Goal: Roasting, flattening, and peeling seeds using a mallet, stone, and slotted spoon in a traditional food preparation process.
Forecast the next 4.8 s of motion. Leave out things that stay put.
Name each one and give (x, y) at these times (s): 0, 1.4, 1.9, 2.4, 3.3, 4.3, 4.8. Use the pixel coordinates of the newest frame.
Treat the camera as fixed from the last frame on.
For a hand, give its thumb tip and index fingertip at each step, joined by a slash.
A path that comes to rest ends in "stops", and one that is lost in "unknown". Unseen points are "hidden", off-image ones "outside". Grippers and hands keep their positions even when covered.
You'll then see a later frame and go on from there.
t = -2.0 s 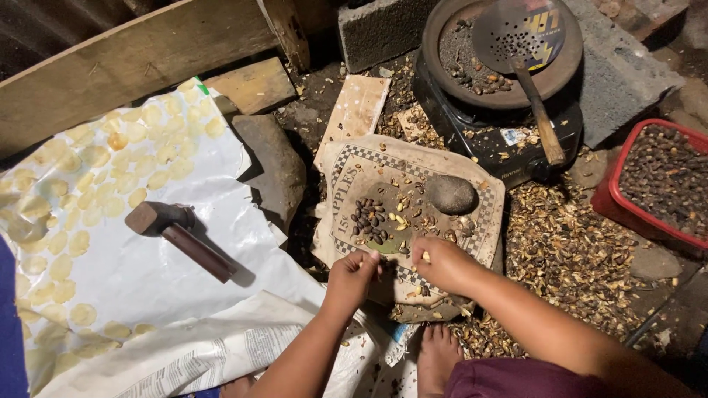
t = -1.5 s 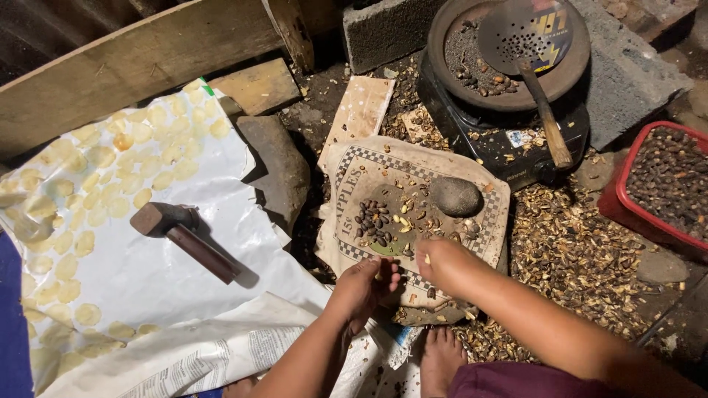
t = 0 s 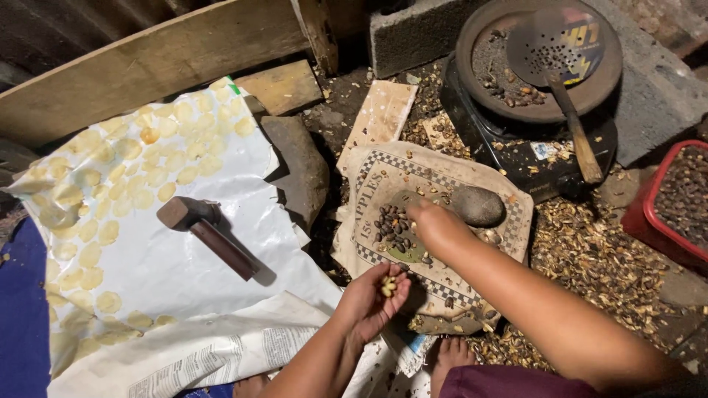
brown square-headed mallet: (202, 230) (283, 228) (148, 138) (205, 181) (189, 170) (165, 182) (193, 206)
left hand: (386, 264)/(396, 269) (205, 199)/(200, 195) (212, 189)/(207, 189) (198, 207)/(197, 206) (181, 225)/(182, 220) (182, 228)/(179, 215) (172, 229)/(171, 219)
right hand: (416, 225)/(414, 226) (301, 243)/(313, 215) (179, 159)/(194, 158) (217, 189)/(243, 178) (193, 183)/(226, 167) (176, 195)/(208, 186) (211, 214)/(233, 193)

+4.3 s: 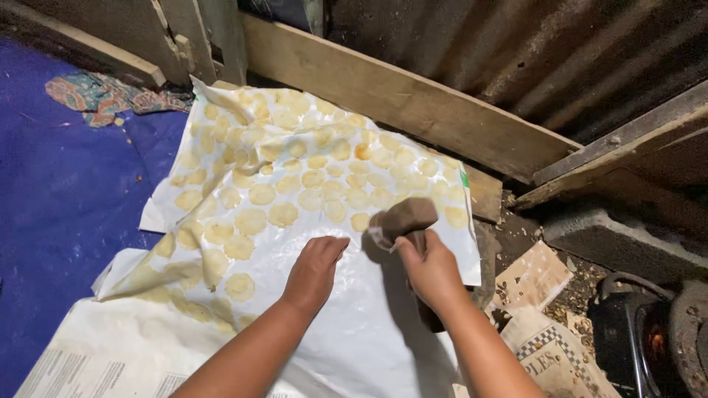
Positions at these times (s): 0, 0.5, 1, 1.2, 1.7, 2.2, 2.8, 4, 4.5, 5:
brown square-headed mallet: (412, 237) (382, 254) (395, 252) (445, 198) (366, 243) (353, 246) (356, 232) (333, 232) (332, 226) (351, 208)
left hand: (342, 256)/(351, 243) (343, 257)/(343, 243) (334, 245)/(332, 242) (340, 242)/(336, 240) (314, 251)/(314, 246) (319, 230)/(317, 218) (302, 241)/(310, 233) (290, 240)/(285, 224) (288, 247)/(290, 240) (293, 254)/(284, 242)
right hand: (394, 244)/(412, 249) (378, 266)/(401, 255) (385, 261)/(404, 259) (418, 207)/(430, 221) (358, 250)/(377, 250) (358, 260)/(377, 258) (345, 242)/(368, 237) (328, 248)/(350, 237) (328, 241)/(346, 238) (323, 224)/(334, 229)

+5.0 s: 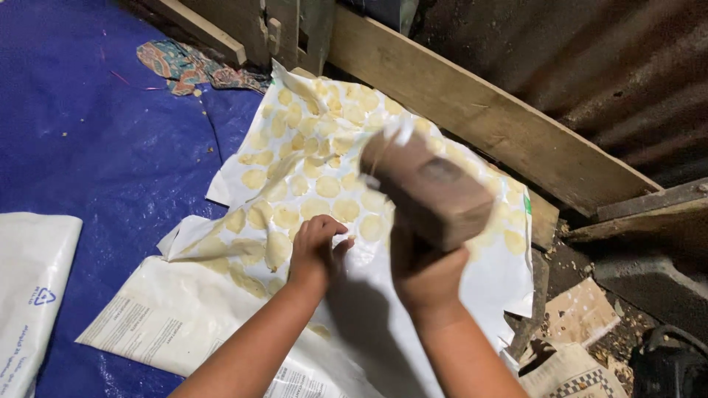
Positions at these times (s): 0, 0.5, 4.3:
brown square-headed mallet: (427, 210) (411, 205) (562, 385)
left hand: (344, 243)/(338, 229) (335, 240)/(341, 230) (376, 370)/(406, 338)
right hand: (396, 222)/(404, 228) (389, 218)/(413, 227) outside

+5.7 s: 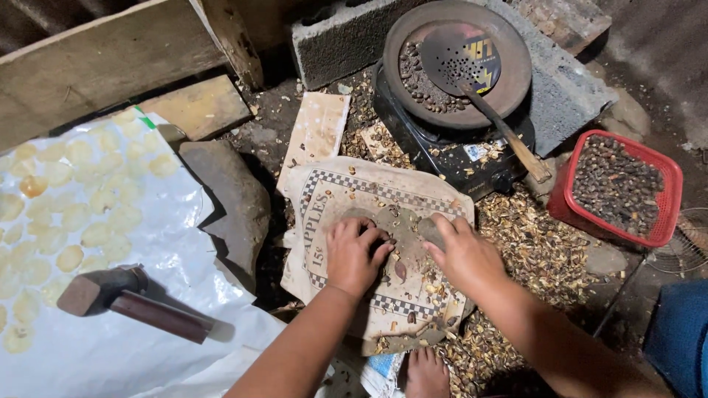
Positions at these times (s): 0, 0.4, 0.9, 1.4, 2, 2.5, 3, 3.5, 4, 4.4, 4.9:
rounded grey stone: (436, 231) (409, 233) (406, 245) (394, 225) (386, 228) (394, 234) (389, 217) (397, 227) (386, 220) (377, 225) (378, 223)
left hand: (389, 249)/(383, 241) (375, 245)/(376, 232) (379, 243)/(375, 237) (368, 242)/(371, 228) (367, 240)/(365, 222) (372, 235)/(369, 228) (359, 236)/(359, 225) (372, 237)/(366, 230) (357, 237)/(357, 224) (363, 241)/(356, 227) (356, 237)/(356, 229)
right hand: (430, 242)/(434, 213) (400, 245)/(400, 219) (401, 254)/(398, 229) (391, 240)/(391, 213) (380, 241)/(376, 214) (389, 243)/(388, 218) (384, 226)/(384, 203) (391, 240)/(388, 213) (379, 231)/(379, 206) (372, 236)/(369, 210) (374, 240)/(365, 213)

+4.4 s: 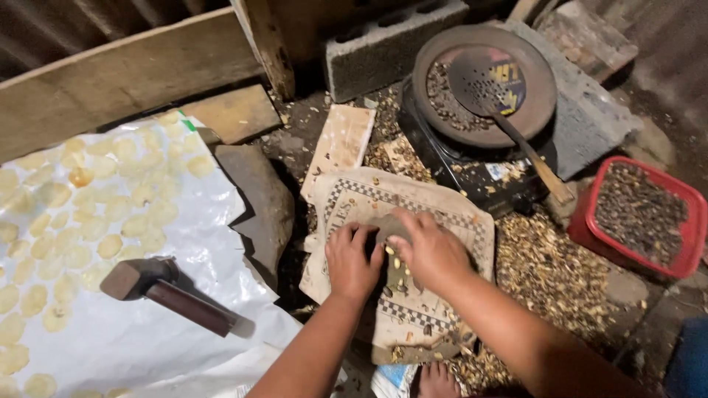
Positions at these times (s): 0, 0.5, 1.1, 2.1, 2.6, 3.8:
rounded grey stone: (397, 230) (398, 228) (395, 219) (401, 230) (445, 217) (420, 224)
left hand: (382, 245)/(376, 231) (376, 240)/(375, 233) (374, 244)/(373, 232) (374, 242)/(377, 233) (382, 252)/(383, 248) (400, 240)/(394, 229)
right hand: (394, 240)/(392, 215) (395, 244)/(387, 217) (394, 227)/(391, 203) (400, 240)/(404, 218) (439, 226)/(444, 202) (421, 234)/(422, 209)

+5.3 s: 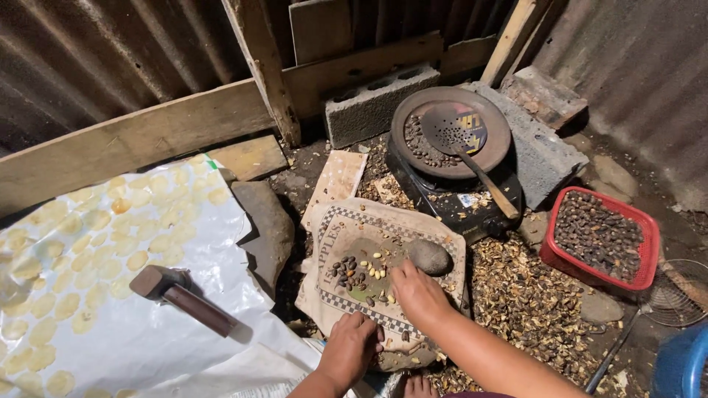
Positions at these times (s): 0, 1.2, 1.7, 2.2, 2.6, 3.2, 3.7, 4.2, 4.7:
brown square-headed mallet: (177, 295) (177, 295) (177, 295) (177, 295) (177, 295) (177, 295) (177, 295) (220, 244) (186, 199)
handful of pale peeled seeds: (376, 269) (376, 269) (376, 269) (376, 269) (370, 278) (360, 294) hidden hidden hidden
left hand: (377, 348)/(376, 341) outside (354, 271)/(357, 260) (350, 268)/(349, 261) (339, 312)/(352, 314) (363, 287)/(372, 285) (106, 202)/(141, 209) (211, 226)/(212, 227) (191, 229)/(191, 229)
right hand: (400, 283)/(399, 281) (384, 269)/(378, 269) (376, 254)/(378, 254) (380, 275)/(379, 272) (371, 270)/(363, 268) (390, 259)/(378, 255) (248, 276)/(256, 261) (242, 256)/(257, 246) (211, 209)/(239, 204)

